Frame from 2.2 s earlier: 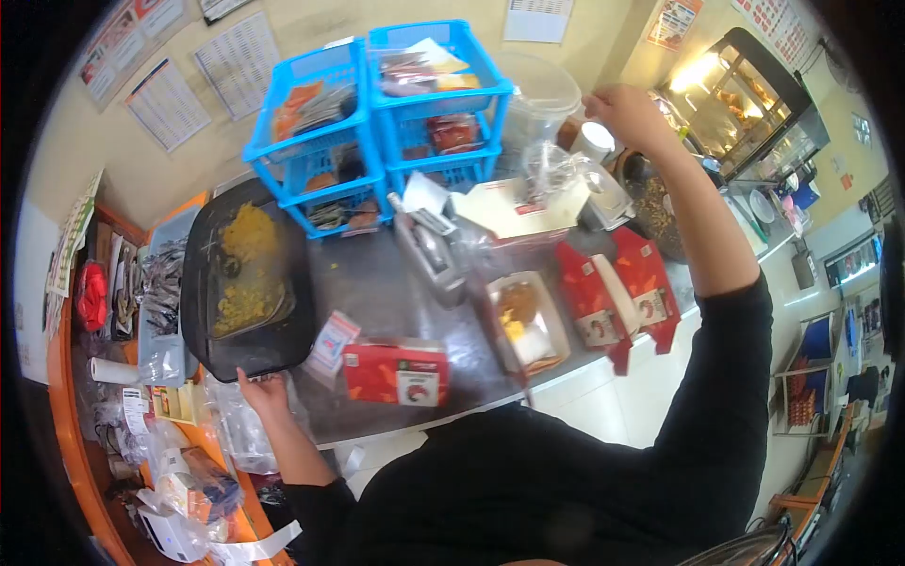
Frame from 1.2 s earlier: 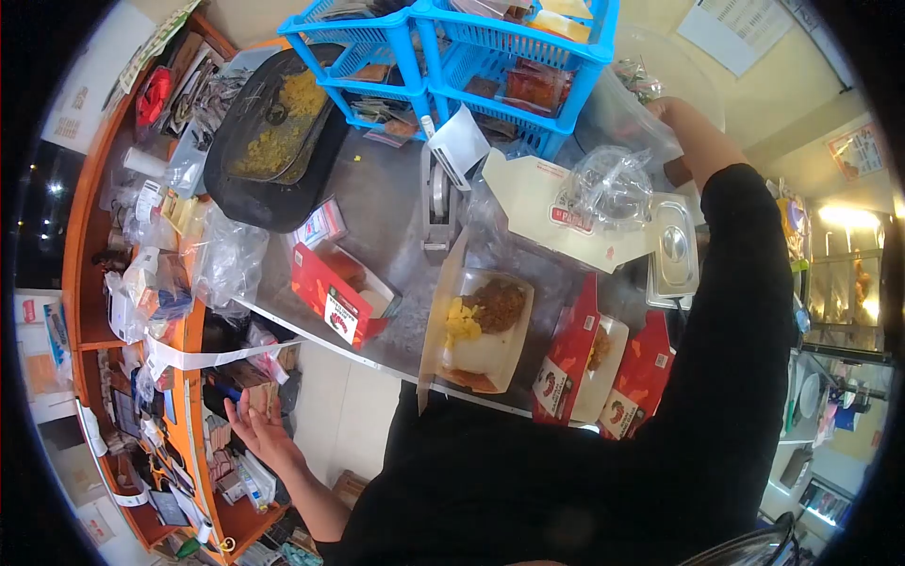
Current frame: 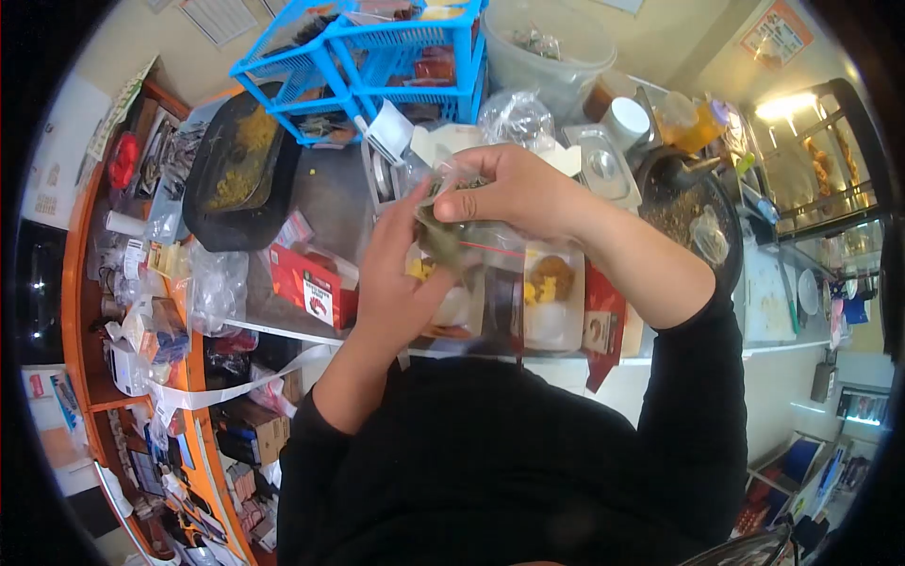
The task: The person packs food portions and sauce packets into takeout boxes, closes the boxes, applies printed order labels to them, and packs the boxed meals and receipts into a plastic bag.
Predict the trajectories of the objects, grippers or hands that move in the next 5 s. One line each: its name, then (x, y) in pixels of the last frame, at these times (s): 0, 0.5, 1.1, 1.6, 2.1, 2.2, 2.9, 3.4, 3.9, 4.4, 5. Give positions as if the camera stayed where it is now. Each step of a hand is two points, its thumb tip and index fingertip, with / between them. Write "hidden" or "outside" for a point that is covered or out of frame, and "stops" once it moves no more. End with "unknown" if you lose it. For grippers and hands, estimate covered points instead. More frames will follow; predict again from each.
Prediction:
green sauce packets: (450, 219) (545, 248) (602, 283) (595, 286) (586, 299) (597, 300) (664, 313) (543, 269) (487, 273) (315, 290) hidden
green sauce packets: hidden (406, 256) (423, 257) (422, 259) (430, 267) (431, 269) (353, 245) (330, 210) (314, 265) hidden hidden
left hand: (448, 252)/(426, 184) (395, 243)/(395, 225) (421, 236)/(422, 223) (420, 227)/(425, 232) (430, 236)/(432, 240) (430, 236)/(433, 240) (355, 224)/(366, 231) (333, 196)/(328, 209) (304, 266)/(305, 268) (337, 293)/(347, 283) (294, 300)/(295, 267)
right hand: (435, 213)/(426, 200) (542, 236)/(536, 222) (609, 280)/(600, 265) (599, 294)/(595, 275) (604, 291)/(603, 283) (607, 288)/(605, 279) (670, 305)/(669, 274) (577, 269)/(574, 242) (535, 277)/(532, 254) (358, 279)/(313, 267) (392, 54)/(403, 50)

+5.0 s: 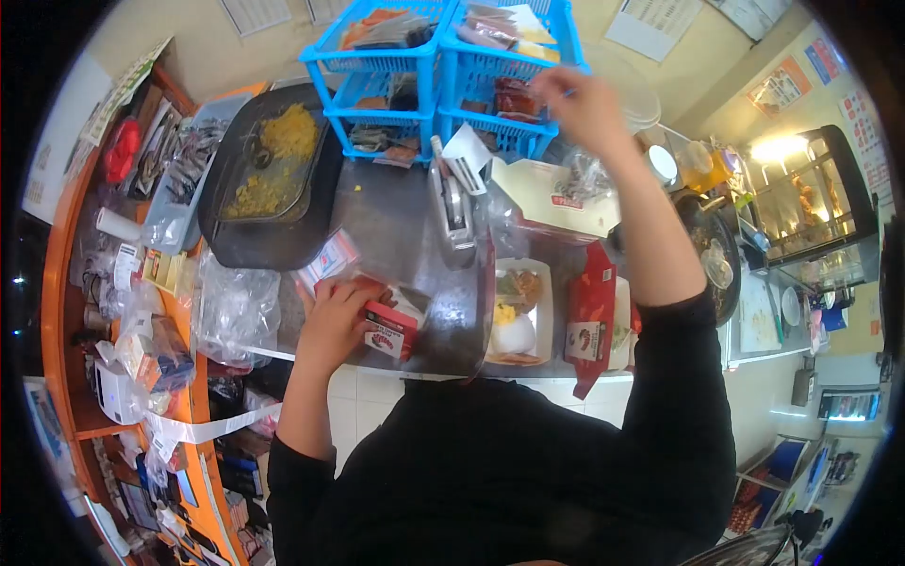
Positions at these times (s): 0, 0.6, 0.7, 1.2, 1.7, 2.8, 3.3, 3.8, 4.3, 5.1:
red takeout box: (387, 318) (322, 352) (322, 352) (322, 352) (322, 352) (322, 352) (314, 301) (290, 315) (311, 330) (345, 335)
printed order receipt: (467, 157) (368, 267) (364, 280) (319, 294) (307, 295) (315, 331) (318, 328) (323, 336) (325, 320) (297, 308)
left hand: (370, 331)/(374, 295) (306, 317)/(312, 251) (289, 309)/(316, 279) (232, 306)/(255, 271) (229, 301)/(254, 279) (313, 356)/(291, 325) (328, 349)/(301, 315) (343, 341)/(299, 311) (335, 305)/(283, 273) (346, 329)/(343, 309)
right hand: (535, 90)/(535, 87) (341, 266)/(322, 243) (315, 238)/(304, 213) (369, 324)/(373, 288) (364, 344)/(352, 314) (301, 317)/(303, 295) (371, 296)/(385, 245) (368, 312)/(358, 282) (384, 361)/(370, 343) (409, 335)/(433, 312)

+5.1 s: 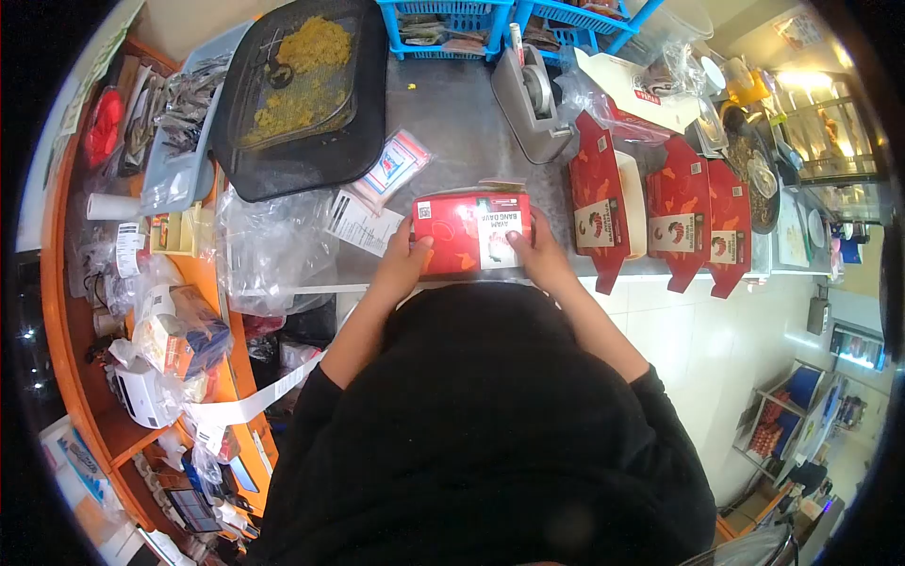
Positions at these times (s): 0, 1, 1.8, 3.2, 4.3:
left hand: (427, 240)/(416, 218) (440, 214)/(433, 186) (473, 273)/(476, 195) (471, 271)/(469, 196) (357, 400)/(320, 384)
right hand: (509, 235)/(529, 208) (496, 205)/(518, 178) (534, 175)/(560, 159) (504, 179)/(506, 179) (471, 462)/(434, 437)

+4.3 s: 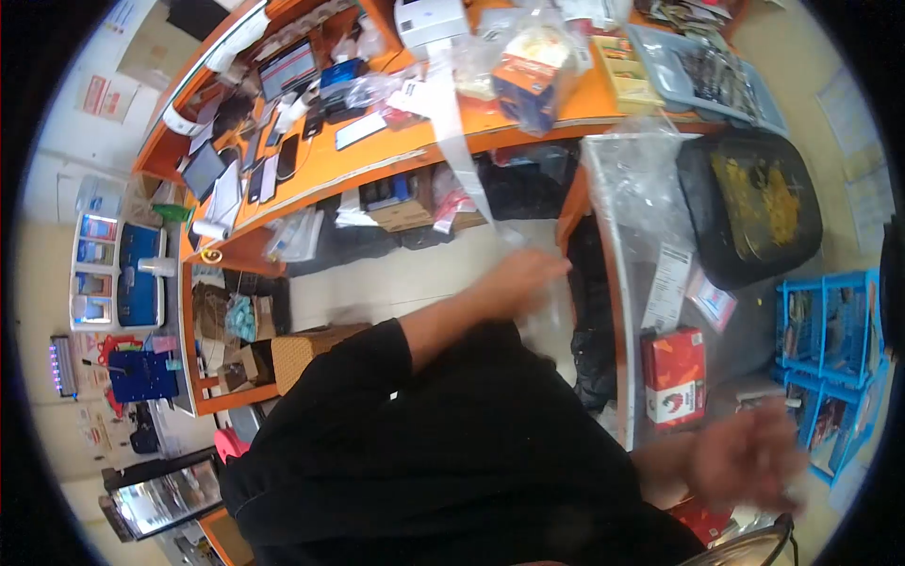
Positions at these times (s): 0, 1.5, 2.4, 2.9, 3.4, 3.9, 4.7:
label backing strip: (452, 134) (452, 134) (452, 134) (452, 134) (452, 134) (452, 80) (437, 83)
left hand: (541, 299)/(565, 264) (295, 88)/(284, 82) (300, 82)/(290, 78) (303, 85)/(291, 81) (290, 73)/(274, 65) (352, 54)/(361, 45) (431, 45)/(443, 50)
right hand: (769, 481)/(770, 462) (248, 31)/(254, 14) (254, 19)/(246, 14) (257, 16)/(249, 8) (378, 23)/(381, 10) (442, 74)/(460, 65) (433, 56)/(436, 46)

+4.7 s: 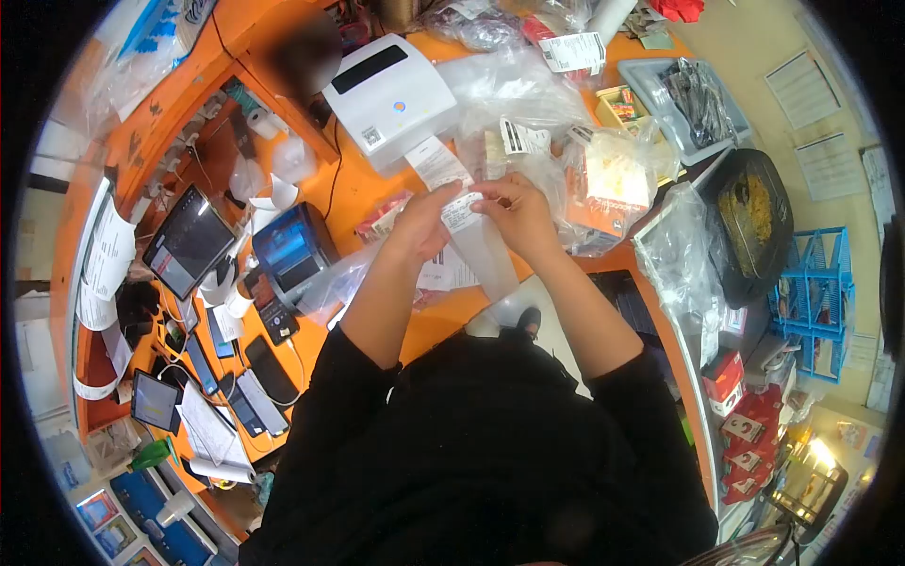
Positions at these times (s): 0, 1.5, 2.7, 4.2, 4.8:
white order label: (461, 212) (396, 266) (398, 247) (397, 252) (515, 309)
white order label: hidden (448, 179) (395, 204) (392, 206) (369, 237)
white order label: hidden (432, 161) (435, 167) (355, 294) (337, 328)
white order label: hidden (418, 141) (418, 141) (418, 144) (573, 227)
label backing strip: (474, 233) (474, 220) (474, 217) (473, 221) (471, 210)
left hand: (455, 182)/(467, 180) (469, 207)/(471, 184) (453, 176)/(445, 152) (443, 175)/(447, 158) (397, 171)/(401, 158)
right hand: (476, 208)/(474, 188) (466, 175)/(474, 167) (446, 158)/(445, 149) (437, 158)/(434, 153) (452, 137)/(448, 123)

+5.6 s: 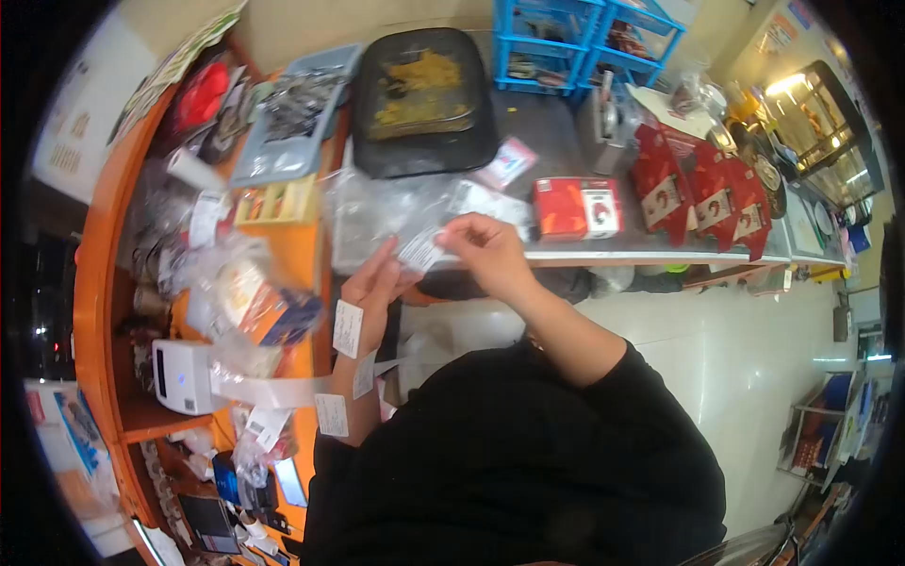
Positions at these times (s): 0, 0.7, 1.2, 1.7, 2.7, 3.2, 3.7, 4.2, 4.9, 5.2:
red takeout box: (577, 208) (579, 215) (573, 208) (599, 201) (589, 194) stops
red takeout box: (662, 190) (662, 190) (662, 190) (670, 171) (636, 222) (642, 217) (647, 215) stops
white order label: (346, 328) (548, 220) (552, 217) (576, 186) (597, 202) (627, 200) (649, 206) (651, 207) (648, 207) (670, 196)
white order label: (331, 415) (490, 263) (485, 249) (531, 230) (541, 233) (580, 224) (613, 220) stops
white order label: (420, 250) (578, 180) (590, 181) (603, 183) (589, 183) stops
left hand: (393, 266)/(397, 246) (581, 238)/(561, 174) (582, 234)/(561, 171) (611, 181)/(602, 138) (625, 207)/(613, 202) (651, 196)/(639, 191) (667, 189)/(662, 167) (668, 186)/(664, 173) (665, 197)/(664, 183) (667, 198)/(667, 182)
right hand: (441, 237)/(441, 235) (582, 180)/(584, 166) (584, 178)/(589, 175) (683, 170)/(697, 150) (688, 216)/(695, 222) (685, 217)/(692, 221) (688, 190)/(686, 186) (688, 191)/(689, 186) (671, 190)/(669, 183) (677, 188)/(677, 185)

